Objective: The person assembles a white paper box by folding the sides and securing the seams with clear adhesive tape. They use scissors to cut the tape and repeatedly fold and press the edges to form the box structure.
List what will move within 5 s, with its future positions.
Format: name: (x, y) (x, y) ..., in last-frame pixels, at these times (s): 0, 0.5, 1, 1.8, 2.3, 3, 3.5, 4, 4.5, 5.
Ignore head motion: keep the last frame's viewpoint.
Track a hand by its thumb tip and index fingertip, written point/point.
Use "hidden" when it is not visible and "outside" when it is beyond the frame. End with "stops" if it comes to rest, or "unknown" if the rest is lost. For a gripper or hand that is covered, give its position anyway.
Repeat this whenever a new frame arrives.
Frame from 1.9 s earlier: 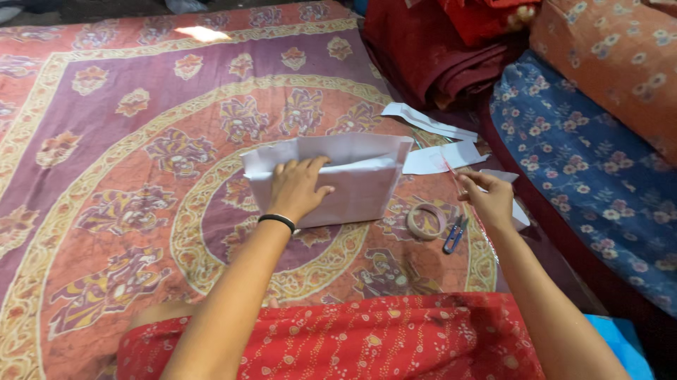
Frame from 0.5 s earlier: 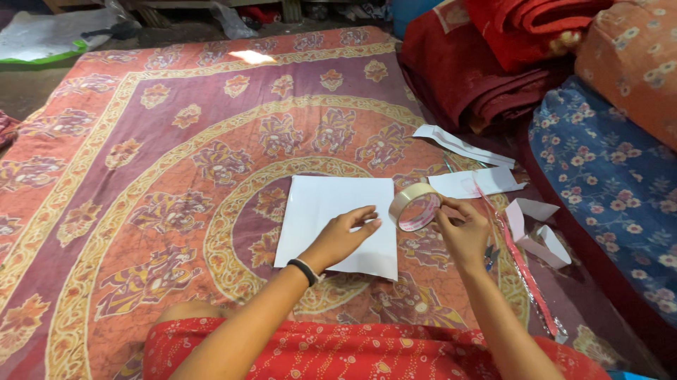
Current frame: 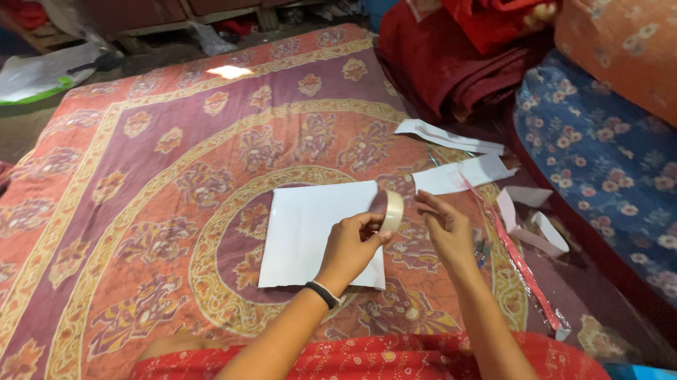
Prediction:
roll of clear tape: (387, 212) (379, 221) (359, 230) (343, 236) (324, 249) (348, 260) (374, 276) (372, 272) (342, 238) (302, 289)
blue-handled snip scissors: (482, 251) (482, 251) (482, 251) (482, 251) (482, 251) (482, 251) (482, 251) (482, 251) (440, 239) (403, 228)
left hand: (390, 234)/(386, 220) (388, 246)/(389, 237) (364, 257)/(371, 247) (366, 240)/(349, 222) (355, 251)/(326, 229) (370, 264)/(346, 246) (378, 264)/(356, 235) (371, 243)/(369, 236) (342, 217)/(339, 215) (305, 215)/(308, 215)
right hand: (420, 210)/(418, 191) (409, 228)/(400, 209) (390, 233)/(386, 224) (391, 233)/(390, 229) (371, 249)/(367, 244) (373, 250)/(371, 244) (382, 250)/(369, 242) (377, 244)/(372, 232) (445, 253)/(467, 239) (407, 234)/(403, 232)

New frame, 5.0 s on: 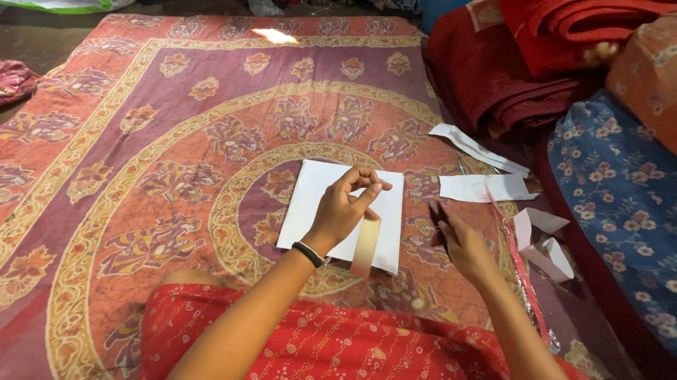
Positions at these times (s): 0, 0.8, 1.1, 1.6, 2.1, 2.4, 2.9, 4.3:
roll of clear tape: (365, 246) (343, 269) (338, 268) (356, 252) (469, 240) (460, 254) stops
blue-handled snip scissors: (440, 224) (408, 240) (397, 237) (426, 233) (452, 242) (451, 260) hidden (451, 277)
left hand: (378, 183)/(378, 183) (378, 203)/(377, 200) (374, 200)/(371, 199) (374, 189)/(372, 191) (367, 192)/(366, 194) (377, 205)/(377, 205) (381, 236)/(385, 222) (337, 240)/(359, 224)
right hand: (445, 230)/(439, 227) (390, 223)/(393, 245) (375, 221)/(396, 239) (400, 250)/(414, 239) (447, 256)/(462, 240) (439, 264)/(461, 247) (389, 230)/(391, 217) (393, 261)/(374, 228)

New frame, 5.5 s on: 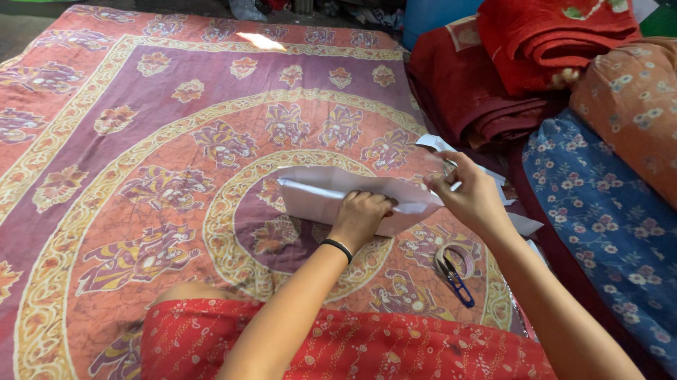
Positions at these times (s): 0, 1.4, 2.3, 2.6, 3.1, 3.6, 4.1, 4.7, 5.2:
left hand: (386, 211)/(393, 206) (395, 197)/(398, 184) (394, 193)/(397, 191) (396, 196)/(398, 190) (391, 191)/(401, 189) (390, 193)/(399, 188) (392, 189)/(397, 181) (395, 194)/(395, 184) (391, 200)/(386, 175)
right hand: (425, 188)/(439, 162) (411, 191)/(414, 188) (417, 192)/(420, 187) (411, 199)/(414, 198) (409, 198)/(410, 203) (409, 197)/(408, 200) (408, 193)/(410, 189) (406, 192)/(411, 198) (429, 196)/(442, 179)

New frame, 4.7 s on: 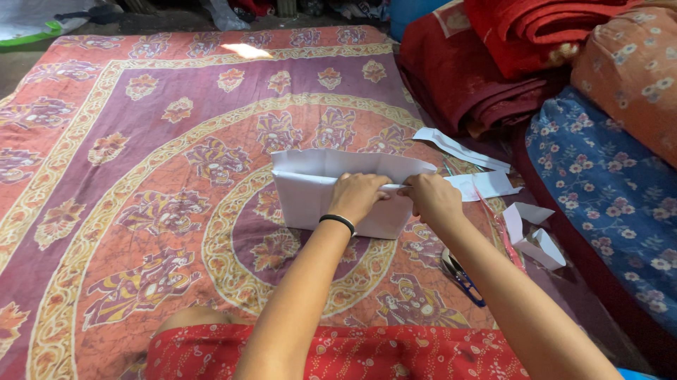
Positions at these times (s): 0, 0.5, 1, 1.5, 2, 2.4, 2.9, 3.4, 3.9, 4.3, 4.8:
left hand: (389, 195)/(388, 184) (386, 201)/(378, 176) (345, 188)/(349, 182) (348, 189)/(351, 182) (346, 188)/(351, 183) (347, 189)/(351, 183) (345, 184)/(349, 177) (309, 174)/(318, 165) (290, 170)/(300, 170) (317, 192)/(296, 170) (307, 184)/(286, 172)
right hand: (400, 192)/(405, 197) (424, 194)/(436, 175) (417, 198)/(437, 182) (415, 199)/(427, 188) (424, 196)/(426, 190) (429, 196)/(425, 191) (427, 192)/(425, 185) (423, 184)/(417, 180) (424, 186)/(425, 182) (415, 188)/(415, 167) (394, 215)/(396, 212)

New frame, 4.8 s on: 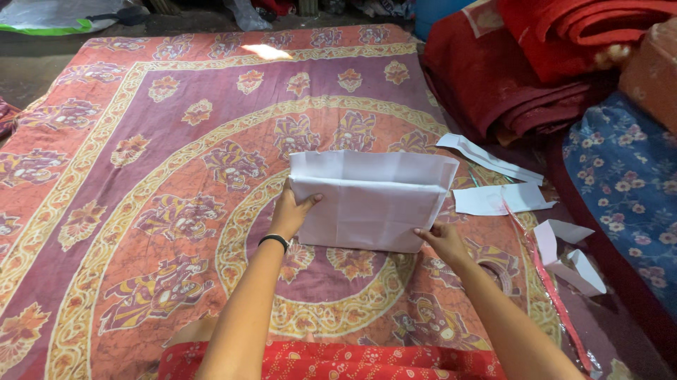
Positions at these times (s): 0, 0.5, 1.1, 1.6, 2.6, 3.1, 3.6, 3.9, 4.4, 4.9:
white paper box: (367, 204) (362, 235) (372, 238) stops
roll of clear tape: (491, 277) (491, 277) (483, 266) (444, 266) (459, 249) (451, 242) (465, 268) (467, 266) (467, 268) (465, 262)
left hand: (322, 195)/(301, 180) (324, 213)/(309, 203) (394, 243)/(384, 214) (432, 262)/(435, 249) (461, 272)/(453, 250) (462, 274)/(450, 249) (477, 275)/(466, 277) (474, 263)/(471, 267) (482, 271)/(471, 271) (470, 269)/(456, 268)
right hand: (414, 227)/(417, 224) (427, 247)/(419, 242) (471, 275)/(479, 269) (466, 259)/(460, 248) (478, 256)/(480, 230) (472, 253)/(473, 240) (486, 255)/(476, 246) (491, 273)/(471, 257) (485, 271)/(471, 267) (487, 264)/(463, 253)

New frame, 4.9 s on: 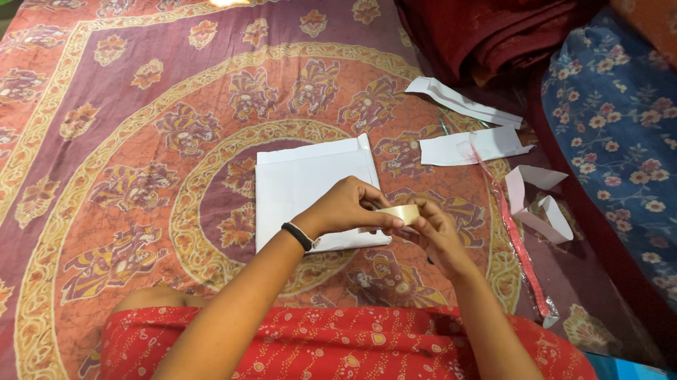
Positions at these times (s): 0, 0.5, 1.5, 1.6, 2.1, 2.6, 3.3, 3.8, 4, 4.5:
roll of clear tape: (396, 216) (405, 218) (408, 221) (404, 220) (394, 224) (396, 224) (387, 232) (397, 230) (393, 227) (400, 239)
left hand: (393, 224)/(386, 223) (389, 221)/(395, 211) (388, 231)/(405, 214) (388, 230)/(401, 212) (393, 224)/(400, 216) (377, 214)/(389, 206) (385, 229)/(402, 211) (398, 224)/(400, 222) (403, 194)/(410, 193) (418, 212)/(427, 196)
right hand: (421, 217)/(405, 206) (443, 213)/(418, 208) (448, 210)/(416, 210) (442, 211)/(418, 211) (419, 219)/(405, 221) (436, 219)/(420, 223) (417, 231)/(409, 242) (415, 236)/(408, 243) (414, 235)/(402, 238) (402, 234)/(400, 248)

